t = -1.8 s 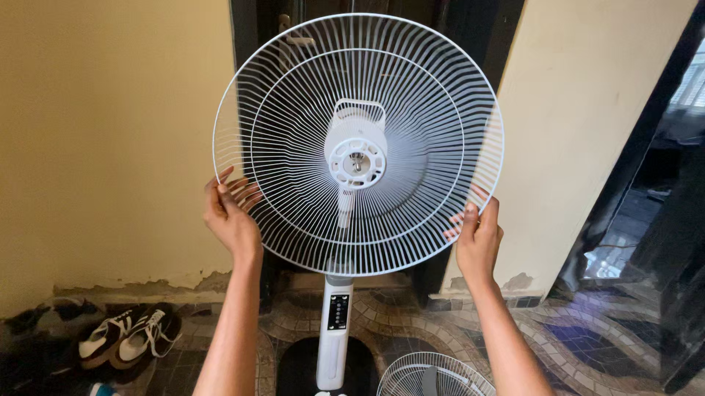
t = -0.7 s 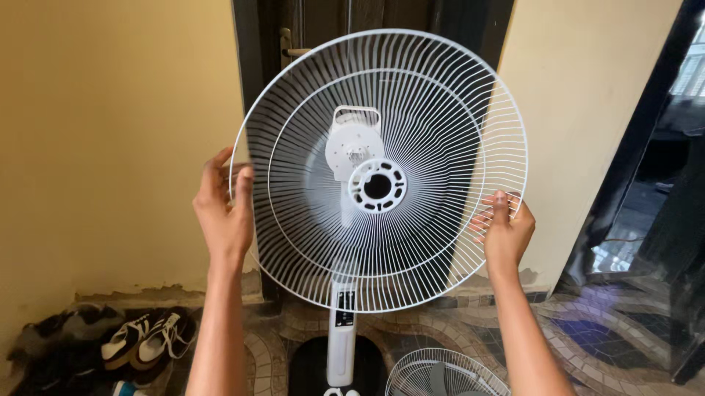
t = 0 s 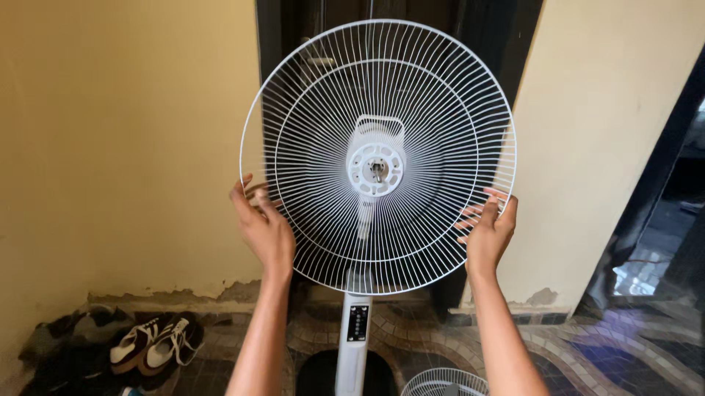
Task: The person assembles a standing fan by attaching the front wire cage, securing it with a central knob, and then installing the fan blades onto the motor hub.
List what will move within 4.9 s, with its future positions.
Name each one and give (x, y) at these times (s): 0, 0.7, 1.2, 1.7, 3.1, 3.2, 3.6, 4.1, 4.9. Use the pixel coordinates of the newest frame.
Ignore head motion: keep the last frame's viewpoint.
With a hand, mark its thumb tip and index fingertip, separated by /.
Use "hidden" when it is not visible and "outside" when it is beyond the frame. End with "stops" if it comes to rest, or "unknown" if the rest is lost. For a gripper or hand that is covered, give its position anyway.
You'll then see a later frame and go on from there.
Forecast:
left hand: (260, 186)/(245, 176) (283, 185)/(243, 163) (298, 189)/(250, 162) (291, 197)/(246, 172) (288, 198)/(242, 168) (289, 198)/(243, 167) (266, 203)/(250, 172) (267, 213)/(253, 184) (265, 208)/(254, 181)
right hand: (493, 196)/(487, 190) (474, 205)/(511, 172) (458, 213)/(508, 174) (457, 215)/(503, 176) (458, 214)/(505, 179) (459, 213)/(503, 178) (459, 215)/(498, 180) (451, 221)/(498, 182) (455, 223)/(501, 187)

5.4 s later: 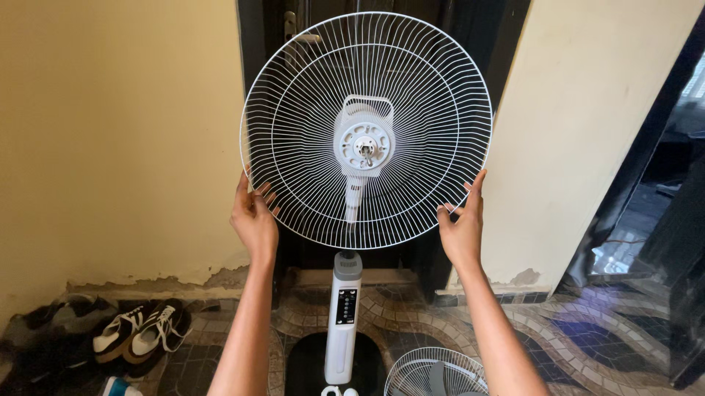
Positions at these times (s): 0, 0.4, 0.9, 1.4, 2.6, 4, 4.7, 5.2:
white wire fan cage: (366, 137) (366, 140) (365, 144) (366, 144) (369, 153) (365, 206) stops
white plastic locking ring nut: (331, 392) (331, 392) (331, 392) (331, 392) (331, 392) (331, 392) (333, 385) (311, 357)
left hand: (256, 195)/(243, 170) (255, 197)/(244, 171) (258, 194)/(244, 172) (263, 195)/(235, 171) (259, 189)/(231, 169) (335, 335)/(335, 317) (328, 332)/(326, 319) (342, 321)/(329, 314)
right hand: (444, 207)/(489, 169) (437, 209)/(488, 173) (438, 211)/(488, 177) (439, 210)/(493, 177) (441, 211)/(496, 179) outside/(338, 390) outside/(329, 394) (319, 373)/(306, 348)

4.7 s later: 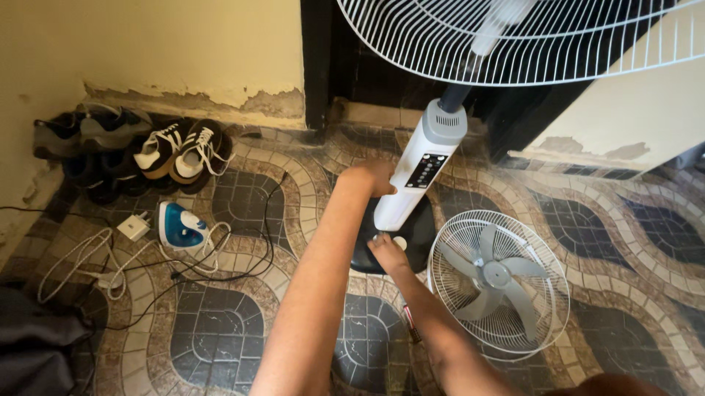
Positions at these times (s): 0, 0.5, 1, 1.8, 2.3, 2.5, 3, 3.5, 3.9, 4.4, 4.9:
white wire fan cage: (518, 27) (518, 27) (518, 27) outside outside outside outside outside outside outside outside
white plastic locking ring nut: (380, 238) (384, 225) (625, 156) outside outside outside outside outside outside outside outside
left hand: (393, 194)/(390, 179) (416, 187)/(398, 175) (624, 0)/(569, 22) outside outside outside outside outside outside outside outside
right hand: (378, 249)/(371, 242) (382, 235)/(371, 209) (548, 158)/(626, 118) (703, 23)/outside outside outside outside outside outside outside outside

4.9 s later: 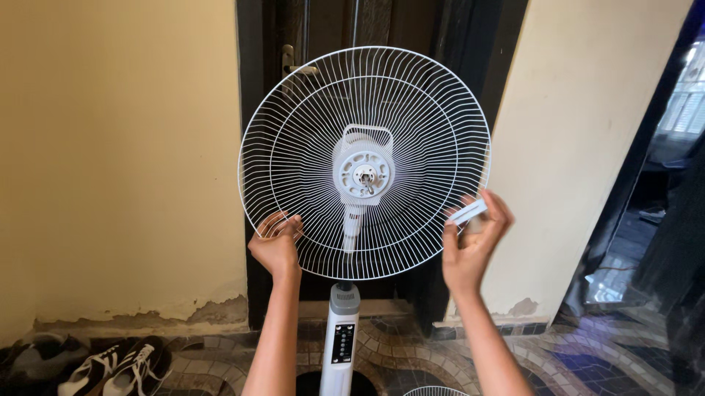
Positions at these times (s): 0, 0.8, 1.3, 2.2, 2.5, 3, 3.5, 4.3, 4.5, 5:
white plastic locking ring nut: (467, 212) (377, 193) (377, 193) (368, 231) (373, 206) (366, 182) (369, 182) (365, 178) stops
right hand: (447, 219)/(483, 192) (366, 191)/(369, 182) (365, 189)/(369, 182) (348, 250)/(368, 212) (352, 223)/(381, 186) (363, 198)/(361, 169) (366, 199)/(364, 172) (374, 192)/(350, 180) (371, 194)/(358, 171) (352, 194)/(369, 153)

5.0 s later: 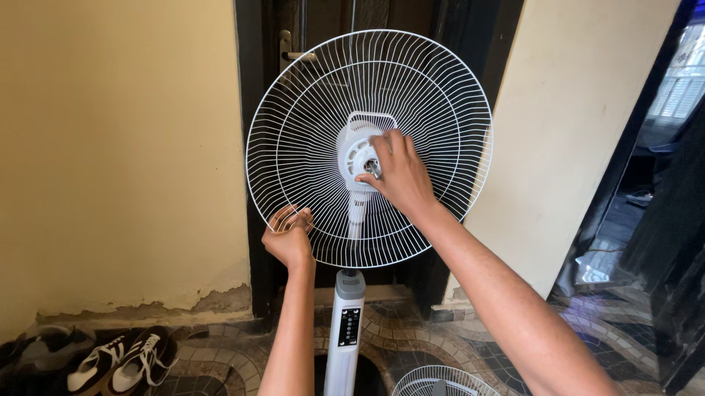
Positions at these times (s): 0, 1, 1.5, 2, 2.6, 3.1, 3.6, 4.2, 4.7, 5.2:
right hand: (359, 181)/(375, 139) (371, 186)/(360, 157) (364, 184)/(373, 150) (361, 186)/(385, 156) (384, 181)/(359, 170) (365, 185)/(382, 155) (358, 174)/(384, 160) (369, 187)/(359, 158) (355, 169)/(388, 155) (377, 183)/(353, 164)

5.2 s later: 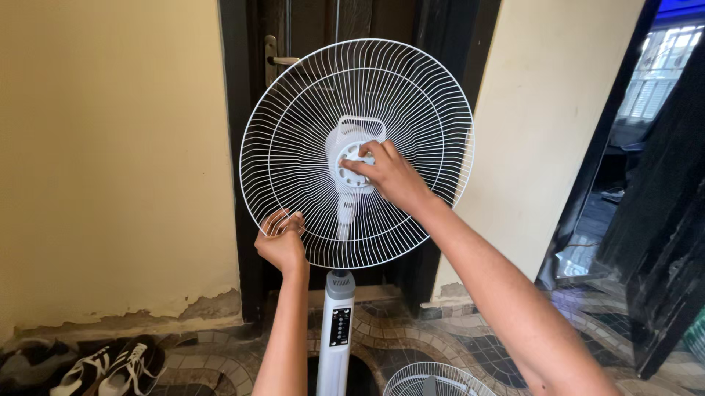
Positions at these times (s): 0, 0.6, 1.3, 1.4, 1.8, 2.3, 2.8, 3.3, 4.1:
right hand: (364, 182)/(340, 164) (352, 184)/(360, 155) (364, 179)/(344, 165) (366, 181)/(345, 166) (363, 188)/(355, 163) (349, 176)/(364, 155) (344, 175)/(374, 157) (364, 188)/(351, 167) (356, 187)/(357, 162)

